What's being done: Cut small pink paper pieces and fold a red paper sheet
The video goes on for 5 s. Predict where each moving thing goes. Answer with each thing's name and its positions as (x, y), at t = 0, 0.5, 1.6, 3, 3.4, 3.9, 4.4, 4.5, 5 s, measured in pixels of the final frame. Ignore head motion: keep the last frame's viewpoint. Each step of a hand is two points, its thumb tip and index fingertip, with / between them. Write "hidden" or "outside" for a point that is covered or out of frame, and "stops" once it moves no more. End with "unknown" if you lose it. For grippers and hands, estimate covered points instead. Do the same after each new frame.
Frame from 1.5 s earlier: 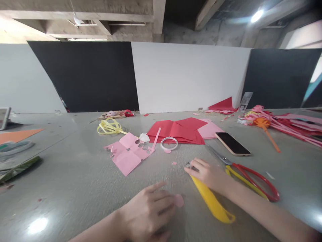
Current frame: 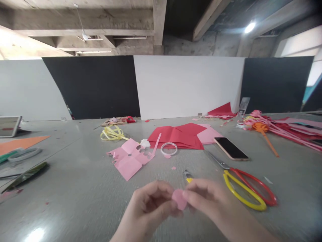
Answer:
small round pink paper piece: (180, 199) (179, 201) (177, 204) (178, 211) (178, 206) (179, 199) (178, 198) (177, 196) (174, 190)
left hand: (179, 202)/(179, 203) (182, 201)/(185, 216) (179, 199)/(182, 215) (180, 201)/(176, 222) (181, 204)/(181, 222) (181, 197)/(177, 219) (180, 195)/(175, 217) (178, 192)/(174, 214) (177, 186)/(170, 208)
right hand: (181, 193)/(182, 204) (185, 199)/(186, 206) (192, 201)/(183, 204) (179, 205)/(181, 219) (181, 201)/(181, 210) (179, 197)/(185, 207) (176, 197)/(184, 211) (181, 188)/(185, 200) (239, 179)/(242, 181)

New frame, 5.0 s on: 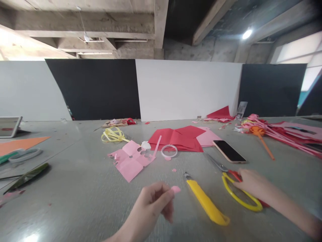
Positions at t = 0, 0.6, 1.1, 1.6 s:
small round pink paper piece: (176, 190) (181, 202) (177, 199) (177, 189)
left hand: (178, 187)/(172, 207) (181, 200)/(179, 218) (179, 200)/(178, 216) (174, 186)/(173, 204)
right hand: (237, 181)/(240, 182) (179, 207)/(187, 216) (177, 204)/(186, 217) (177, 186)/(184, 206)

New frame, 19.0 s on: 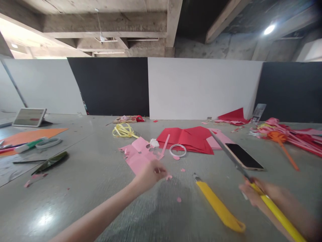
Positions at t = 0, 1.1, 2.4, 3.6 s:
small round pink paper piece: (169, 177) (171, 177) (189, 194) (191, 193)
scissors with red and yellow handles: (257, 188) (242, 182) (247, 184) (247, 184)
left hand: (168, 173)/(167, 176) (175, 175)/(173, 179) (191, 190)/(191, 199) (189, 189)/(190, 201)
right hand: (235, 178)/(244, 189) (235, 181)/(242, 185) (192, 192)/(192, 191) (194, 190)/(196, 189)

